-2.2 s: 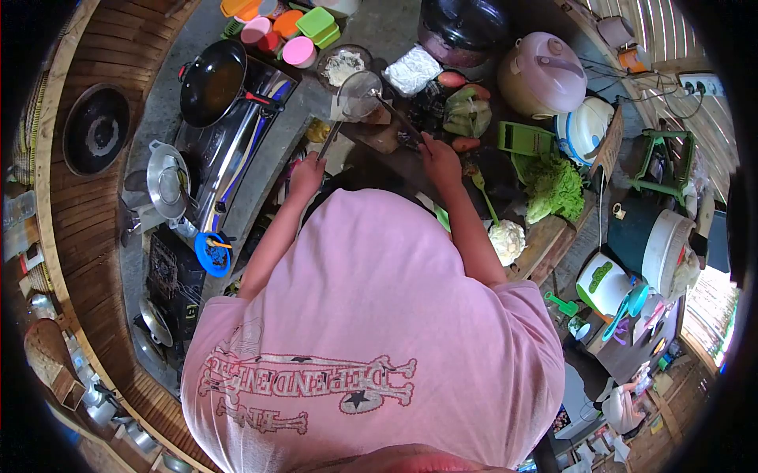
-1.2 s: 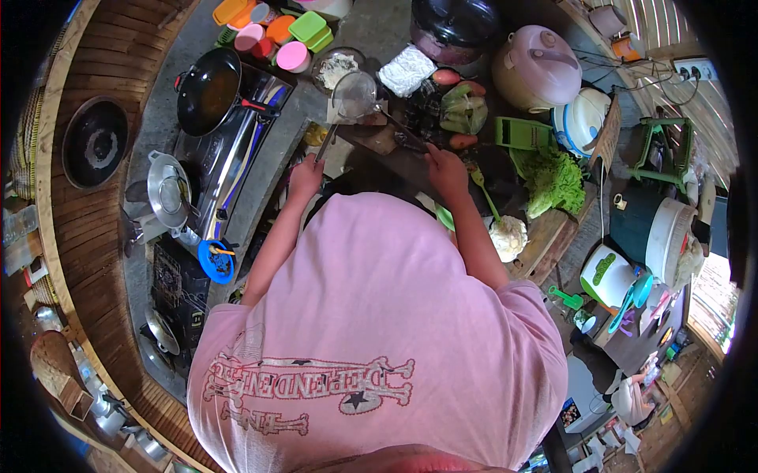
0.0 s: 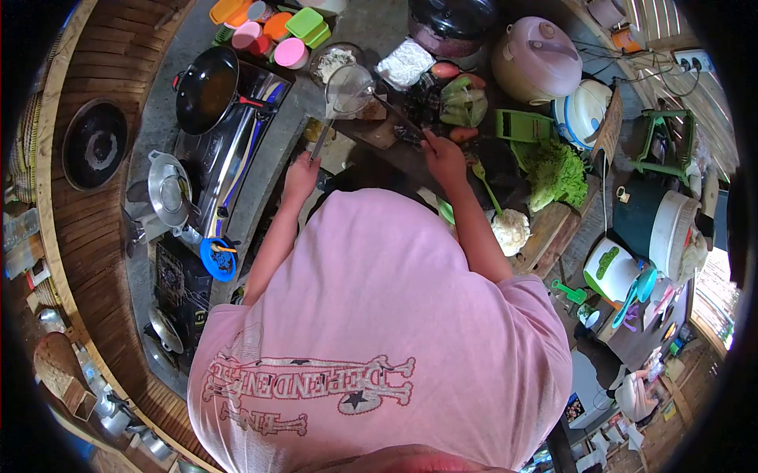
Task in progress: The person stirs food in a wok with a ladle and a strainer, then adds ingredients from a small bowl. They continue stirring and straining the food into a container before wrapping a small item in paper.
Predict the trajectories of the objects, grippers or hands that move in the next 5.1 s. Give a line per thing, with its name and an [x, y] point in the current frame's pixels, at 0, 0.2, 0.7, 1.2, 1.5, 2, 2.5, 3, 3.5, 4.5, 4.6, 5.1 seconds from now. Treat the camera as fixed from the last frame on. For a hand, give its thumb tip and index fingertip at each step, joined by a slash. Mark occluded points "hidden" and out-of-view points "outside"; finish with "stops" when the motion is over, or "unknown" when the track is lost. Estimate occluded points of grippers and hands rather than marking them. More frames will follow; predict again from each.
metal mesh strainer with long handle: [347, 95] [343, 93] [350, 98] [324, 90] [287, 78] [166, 119] [163, 121] [180, 103] [185, 102] [172, 105] stops
long-handled metal ladle: [398, 114] [398, 120] [399, 120] [420, 118] [407, 99] [306, 59] [227, 73] [236, 79] stops
left hand: [318, 155]/[311, 155] [316, 153]/[308, 154] [320, 156]/[313, 161] [300, 157]/[297, 161] [269, 161]/[271, 165] [197, 173]/[202, 178] [184, 163]/[188, 171] [193, 149]/[197, 152] [198, 147]/[202, 150] [189, 145]/[196, 146] [189, 144]/[195, 145] [187, 144]/[191, 151]
right hand: [425, 140]/[426, 128] [426, 146]/[427, 136] [428, 143]/[429, 134] [448, 140]/[448, 138] [441, 130]/[433, 137] [349, 84]/[344, 79] [235, 73]/[236, 65] [250, 77]/[253, 65] [329, 68]/[331, 60] [331, 60]/[333, 59] [333, 59]/[335, 59] [340, 58]/[341, 58]

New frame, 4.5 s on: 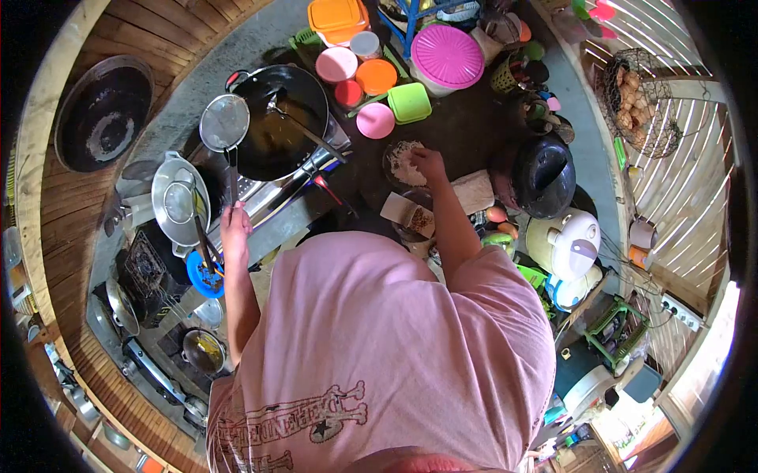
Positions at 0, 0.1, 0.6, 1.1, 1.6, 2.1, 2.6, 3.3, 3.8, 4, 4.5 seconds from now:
metal mesh strainer with long handle: [226, 129] [226, 128] [219, 128] [214, 127] [203, 136] [202, 139] [203, 142] [204, 146] [205, 146] [201, 143] [192, 141]
long-handled metal ladle: [307, 132] [307, 132] [307, 132] [307, 132] [307, 132] [307, 132] [299, 124] [309, 119] [329, 148] [318, 150] [314, 164]
pinch of pale chopped garlic: [411, 157] [414, 157] [423, 166] [423, 163] [319, 134] [257, 152] [257, 152] [257, 152] [257, 152] [248, 152] [235, 153]
left hand: [237, 200]/[244, 202] [238, 198]/[243, 201] [235, 197]/[237, 207] [230, 197]/[234, 205] [228, 205]/[229, 213] [227, 206]/[231, 215] [230, 208]/[234, 217] [232, 211]/[236, 220] [230, 211]/[234, 219] [226, 209]/[230, 218] [216, 206]/[220, 212]
right hand: [410, 153]/[410, 150] [413, 155]/[413, 153] [421, 161]/[420, 159] [426, 158]/[424, 154] [321, 129]/[317, 127] [190, 104]/[185, 102] [315, 149]/[317, 138] [333, 140]/[326, 125] [350, 168]/[341, 151] [334, 175]/[330, 159] [328, 193]/[322, 174]

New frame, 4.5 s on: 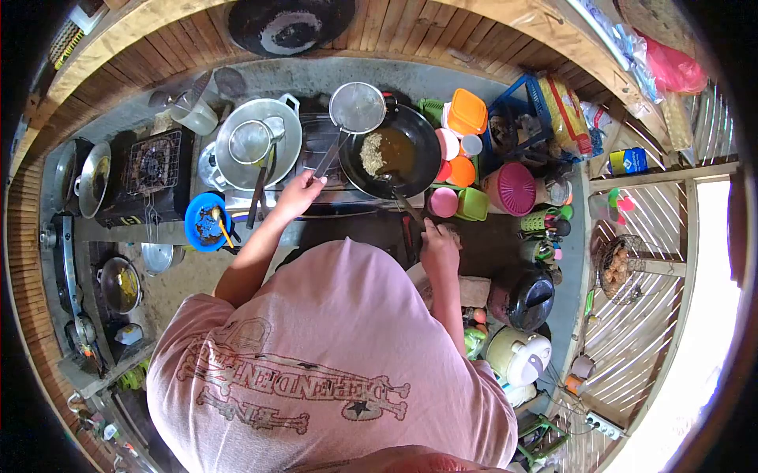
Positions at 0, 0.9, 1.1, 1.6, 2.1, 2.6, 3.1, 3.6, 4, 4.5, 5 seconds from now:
long-handled metal ladle: [406, 205] [401, 198] [400, 193] [423, 189] [418, 159] [398, 163] [392, 189] [419, 201] [422, 167] [398, 155] [394, 190]
pinch of pale chopped garlic: [372, 153] [367, 144] [367, 144] [372, 143] [369, 141] [370, 152] [388, 148] stops
left hand: [326, 176]/[318, 184] [315, 173]/[308, 183] [314, 172]/[306, 182] [313, 176]/[305, 183] [313, 179]/[302, 189] [310, 180]/[304, 188] stops
right hand: [426, 232]/[429, 217] [420, 224]/[421, 210] [416, 218]/[418, 204] [439, 215]/[441, 202] [428, 179]/[429, 170] [409, 178]/[408, 172] [408, 215]/[408, 202] [430, 224]/[433, 212] [433, 190]/[435, 179] [410, 172]/[412, 163] [411, 211]/[411, 199]

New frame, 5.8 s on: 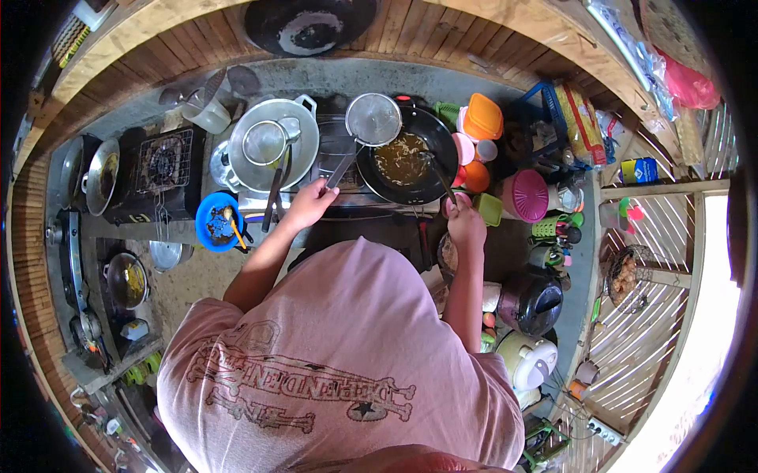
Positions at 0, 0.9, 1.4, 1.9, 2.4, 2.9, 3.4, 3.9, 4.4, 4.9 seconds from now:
metal mesh strainer with long handle: [370, 125] [360, 125] [366, 128] [372, 134] [385, 138] [378, 135] [360, 135] [354, 139] [363, 136] [354, 137]
long-handled metal ladle: [442, 180] [411, 182] [428, 204] [449, 205] [438, 184] [419, 201] [432, 213] [450, 185] [431, 173] [435, 201]
pinch of pale chopped garlic: [402, 156] [400, 158] [406, 157] [420, 162] [422, 165] [419, 164] [401, 162] [397, 160] [398, 164] [409, 160]
left hand: [338, 187]/[329, 192] [333, 190]/[327, 193] [338, 193]/[329, 197] [338, 197]/[332, 202] [345, 198]/[338, 204] [342, 195]/[332, 201] [340, 197]/[330, 199] [345, 205]/[336, 209] [349, 208]/[339, 212] [342, 209]/[333, 217]
right hand: [454, 204]/[457, 192] [431, 206]/[431, 194] [450, 228]/[449, 216] [461, 225]/[461, 220] [447, 207]/[447, 200] [433, 223]/[433, 211] [449, 235]/[450, 223] [469, 208]/[468, 195] [452, 194]/[449, 183] [459, 218]/[455, 207]

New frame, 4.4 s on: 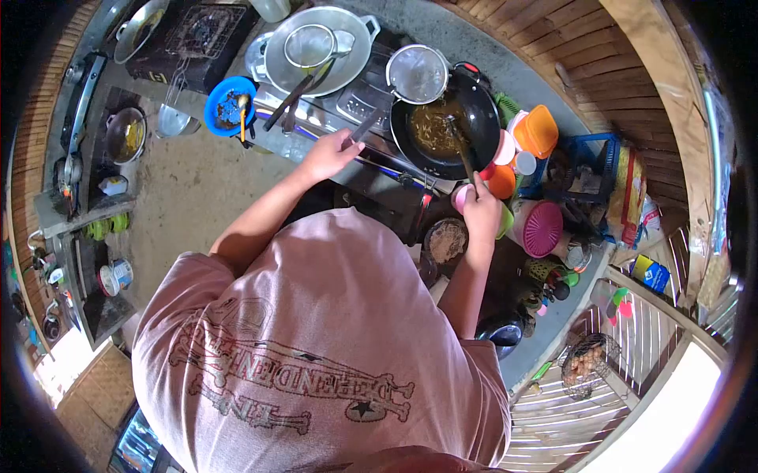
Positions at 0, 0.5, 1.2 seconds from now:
long-handled metal ladle: [463, 151] [452, 181] [480, 176]
right hand: [473, 184]/[476, 171] [467, 211]/[470, 198] [484, 206]/[489, 195]

